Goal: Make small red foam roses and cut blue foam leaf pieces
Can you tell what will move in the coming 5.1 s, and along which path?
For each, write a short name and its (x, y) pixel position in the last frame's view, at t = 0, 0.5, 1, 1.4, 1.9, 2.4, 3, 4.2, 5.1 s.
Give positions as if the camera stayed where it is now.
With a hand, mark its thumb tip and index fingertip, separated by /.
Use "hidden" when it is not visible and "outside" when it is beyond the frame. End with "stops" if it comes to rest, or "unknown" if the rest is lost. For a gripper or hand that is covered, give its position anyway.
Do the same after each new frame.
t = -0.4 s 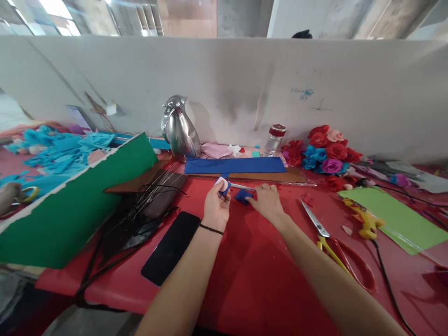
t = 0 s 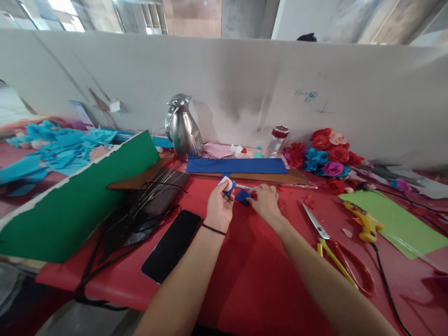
blue foam with pink petal template: (227, 186) (234, 188) (247, 195) (248, 197) (257, 198) (255, 196) (269, 203) (264, 202) (265, 197)
small folded blue foam piece: (243, 196) (257, 188) (269, 199) (270, 201) (279, 194) (281, 201) (284, 200) hidden hidden
left hand: (226, 182)/(226, 182) (235, 184)/(235, 183) (248, 189)/(255, 188) (251, 192)/(260, 189) (262, 195)/(259, 193) (263, 193)/(260, 193) (276, 205)/(273, 201) (269, 203)/(259, 184) (271, 199)/(265, 193)
right hand: (249, 198)/(249, 196) (267, 193)/(265, 195) (274, 208)/(272, 202) (277, 210)/(268, 204) (281, 209)/(270, 199) (277, 202)/(274, 198) (275, 203)/(276, 202) (270, 209)/(268, 204) (270, 204)/(278, 202)

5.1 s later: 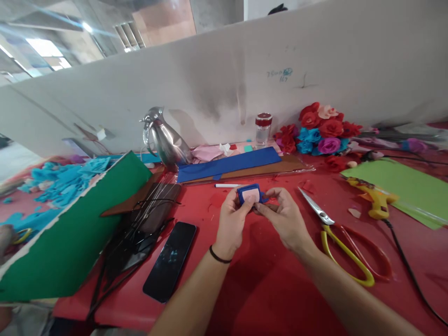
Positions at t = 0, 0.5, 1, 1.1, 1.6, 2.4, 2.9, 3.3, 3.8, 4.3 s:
blue foam with pink petal template: (251, 196) (253, 196) (254, 195) (254, 195) (251, 196) (249, 197) (236, 192) (232, 190) (238, 191) (260, 204)
left hand: (255, 197)/(250, 191) (247, 192)/(255, 200) (248, 192)/(257, 199) (248, 192)/(258, 198) (255, 196)/(254, 198) (255, 198)/(254, 195) (238, 189)/(234, 190) (232, 188)/(229, 188) (240, 191)/(237, 191) (262, 207)/(255, 207)
right hand: (256, 203)/(268, 197) (258, 202)/(269, 193) (258, 202)/(268, 194) (258, 202)/(268, 194) (255, 202)/(257, 201) (253, 203)/(255, 209) (323, 231)/(321, 227) (338, 239)/(335, 224) (281, 220)/(281, 206) (262, 198)/(266, 198)

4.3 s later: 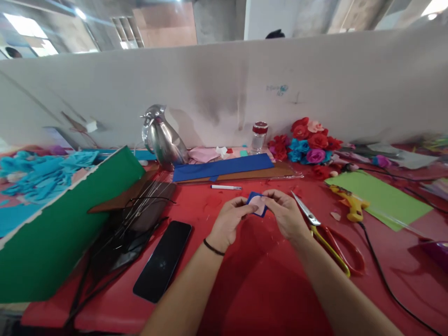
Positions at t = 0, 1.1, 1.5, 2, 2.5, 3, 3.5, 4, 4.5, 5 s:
scissors with yellow and red handles: (322, 232) (284, 223) (269, 220) (271, 221) (269, 223) (271, 222) stops
blue foam with pink petal template: (257, 204) (237, 189) (230, 186) (237, 188) (236, 188) (236, 190) (234, 189) (244, 195) stops
left hand: (260, 207)/(252, 207) (240, 191)/(233, 189) (233, 187)/(227, 191) (242, 191)/(235, 194) (241, 190)/(235, 192) (241, 189)/(236, 192) (238, 189)/(235, 190) (251, 197)/(246, 196) (250, 196)/(246, 195) (247, 191)/(241, 192)

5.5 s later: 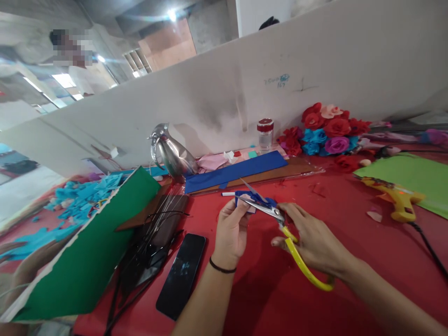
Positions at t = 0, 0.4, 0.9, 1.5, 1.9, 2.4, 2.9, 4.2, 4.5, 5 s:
scissors with yellow and red handles: (288, 230) (288, 234) (290, 235) (290, 238) (290, 231) (292, 232) (294, 235) (309, 210) (309, 213) (294, 225)
blue foam with pink petal template: (246, 202) (246, 203) (245, 203) (241, 203) (231, 201) (246, 210) (246, 212) (272, 218) (271, 213) (241, 203)
left hand: (250, 201)/(248, 204) (251, 200)/(250, 205) (250, 200)/(248, 201) (249, 201)/(245, 203) (238, 199)/(234, 200) (253, 211)/(248, 214) (253, 213)/(249, 214) (283, 222)/(276, 214) (280, 213)/(278, 216) (250, 201)/(250, 203)
right hand: (274, 234)/(275, 211) (274, 235)/(277, 224) (274, 238)/(277, 239) (272, 242)/(284, 243) (275, 237)/(282, 236) (276, 242)/(274, 218) (277, 239)/(279, 232) (281, 218)/(289, 205) (279, 214)/(290, 205) (279, 237)/(278, 210)

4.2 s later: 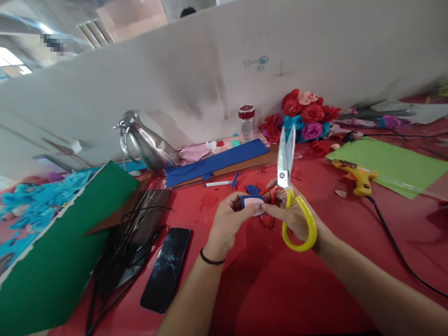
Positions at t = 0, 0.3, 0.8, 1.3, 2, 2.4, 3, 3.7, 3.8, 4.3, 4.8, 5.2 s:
scissors with yellow and red handles: (286, 194) (286, 196) (272, 210) (271, 214) (273, 218) (275, 219) (273, 217) (294, 192) (300, 193) (297, 196) (293, 186) (275, 206)
blue foam with pink petal template: (253, 204) (251, 200) (221, 192) (223, 193) (224, 197) (224, 200) (223, 200) (236, 198) (240, 199) (241, 198) (235, 196) (224, 194)
left hand: (262, 207)/(256, 201) (259, 199)/(258, 203) (229, 190)/(230, 192) (232, 193)/(232, 195) (232, 198)/(230, 204) (232, 200)/(228, 208) (234, 201)/(231, 209) (244, 197)/(242, 202) (248, 199)/(247, 203) (250, 201)/(248, 201) (244, 197)/(243, 198) (234, 196)/(229, 196)
right hand: (261, 204)/(268, 191) (259, 200)/(269, 191) (260, 222)/(258, 197) (258, 219)/(257, 206) (264, 221)/(261, 218) (268, 221)/(265, 222) (264, 220)/(266, 219) (286, 194)/(291, 194) (297, 194)/(299, 195) (297, 195)/(298, 198) (282, 193)/(287, 181) (262, 216)/(266, 197)

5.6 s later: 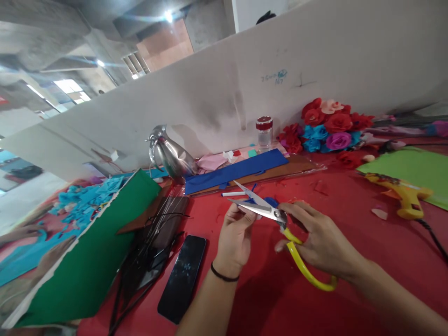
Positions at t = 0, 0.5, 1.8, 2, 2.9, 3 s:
scissors with yellow and red handles: (288, 228) (286, 232) (286, 232) (286, 231) (319, 211) (319, 211)
blue foam with pink petal template: (242, 209) (251, 210) (240, 206) (241, 205) (269, 217) (268, 218)
left hand: (259, 211)/(251, 208) (262, 213)/(252, 219) (247, 204)/(239, 211) (246, 204)/(240, 213) (273, 226)/(272, 220) (271, 227)/(270, 222)
right hand: (275, 235)/(276, 215) (276, 233)/(275, 215) (278, 232)/(274, 219) (280, 226)/(277, 219) (274, 217)/(268, 208) (266, 220)/(262, 212)

